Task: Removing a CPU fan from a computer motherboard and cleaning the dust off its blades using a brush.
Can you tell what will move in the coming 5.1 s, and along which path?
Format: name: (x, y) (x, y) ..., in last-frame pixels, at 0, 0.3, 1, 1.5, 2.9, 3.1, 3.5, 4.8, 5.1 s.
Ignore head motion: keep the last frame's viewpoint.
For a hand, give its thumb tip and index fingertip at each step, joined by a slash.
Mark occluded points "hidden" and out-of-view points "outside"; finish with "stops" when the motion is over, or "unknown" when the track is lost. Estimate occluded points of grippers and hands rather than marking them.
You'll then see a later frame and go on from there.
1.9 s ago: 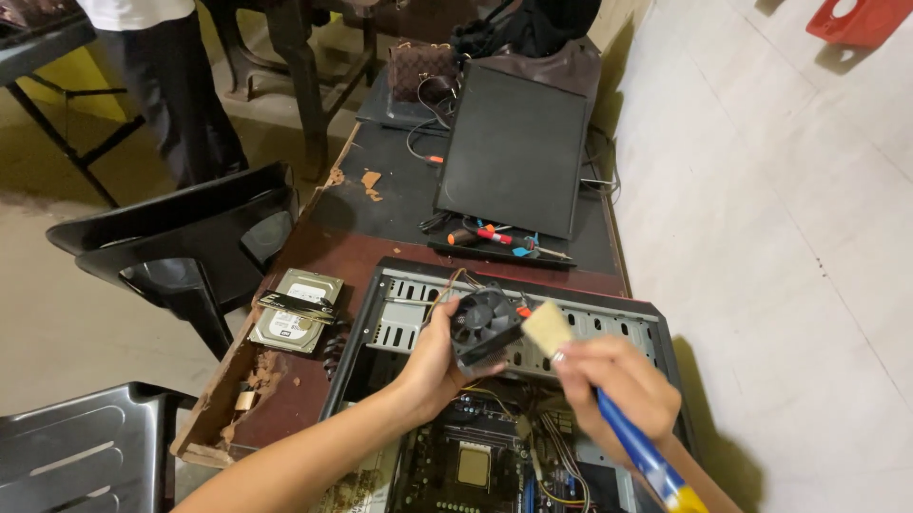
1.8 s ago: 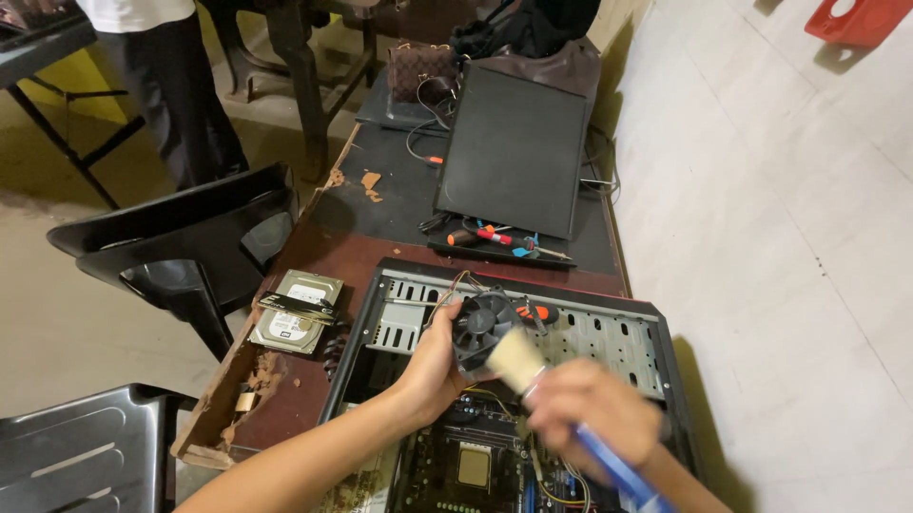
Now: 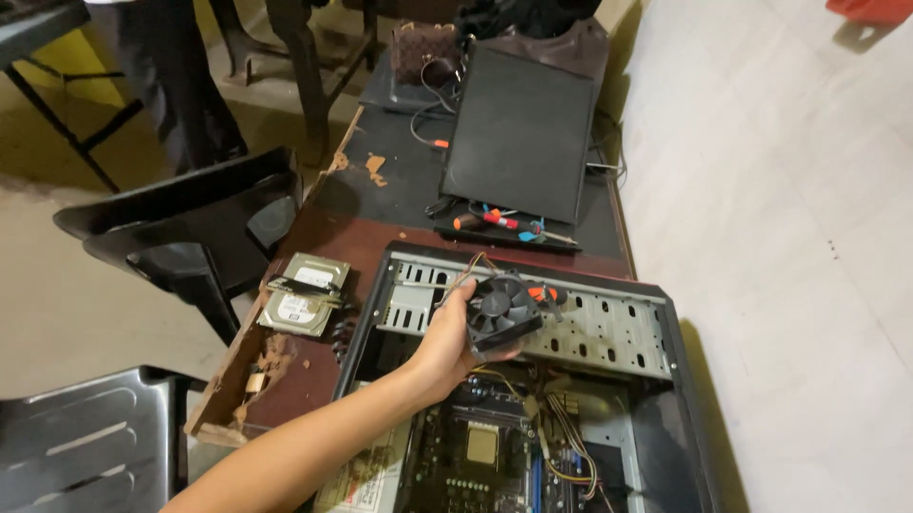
black CPU fan with heatsink: (502, 313) (499, 308) (502, 318) (499, 319) (497, 323) (495, 325) (494, 323) (505, 332) (496, 319)
blue and yellow paintbrush: hidden hidden (574, 436) (589, 410) (586, 429) (601, 423) (590, 427) (600, 430) (628, 390)
left hand: (475, 279)/(498, 296) (471, 279)/(497, 293) (477, 291)/(508, 308) (474, 291)/(507, 305) (472, 295)/(499, 310) (474, 295)/(500, 304) (468, 293)/(495, 308) (480, 306)/(505, 317) (472, 296)/(502, 307)

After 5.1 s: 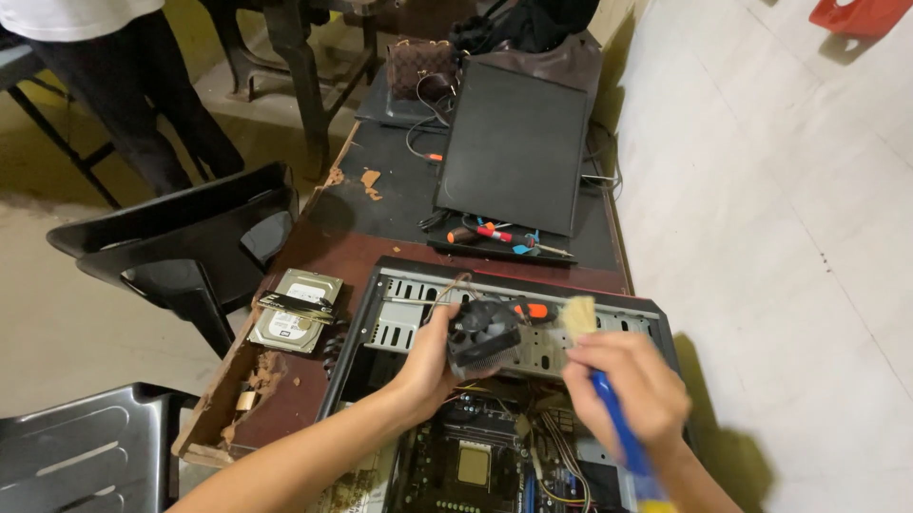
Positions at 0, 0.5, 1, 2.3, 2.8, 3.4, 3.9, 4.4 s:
black CPU fan with heatsink: (484, 335) (481, 333) (485, 344) (486, 343) (492, 347) (492, 318) (524, 330) (527, 342)
blue and yellow paintbrush: (613, 409) (590, 415) (548, 423) (568, 426) (573, 462) (577, 361) (571, 366) (584, 349)
left hand: (460, 313)/(490, 323) (457, 310)/(489, 319) (461, 313)/(490, 323) (464, 315)/(487, 324) (471, 314)/(495, 328) (463, 303)/(486, 302) (508, 345)/(509, 295) (501, 329)/(506, 295)
right hand: (575, 359)/(570, 362) (556, 363)/(548, 359) (513, 406)/(520, 418) (526, 404)/(531, 407) (518, 433)/(525, 431) (549, 342)/(541, 356) (538, 336)/(529, 354) (555, 321)/(549, 344)

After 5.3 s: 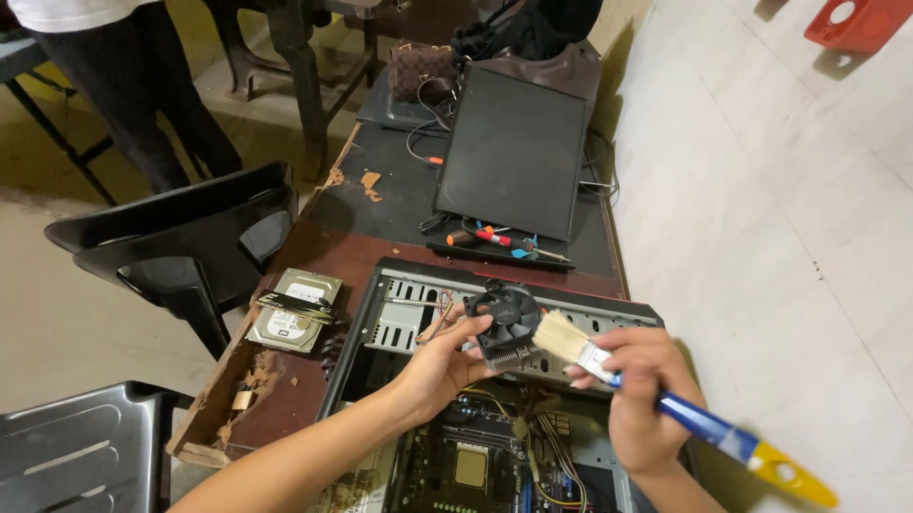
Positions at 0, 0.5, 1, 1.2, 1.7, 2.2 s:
blue and yellow paintbrush: (671, 405) (649, 400) (664, 391) (611, 435) (648, 422) (659, 418)
right hand: (637, 361)/(607, 370) (581, 352)/(589, 377) (604, 330)/(610, 372) (549, 389)/(561, 414) (579, 367)/(587, 400) (618, 357)/(619, 393)

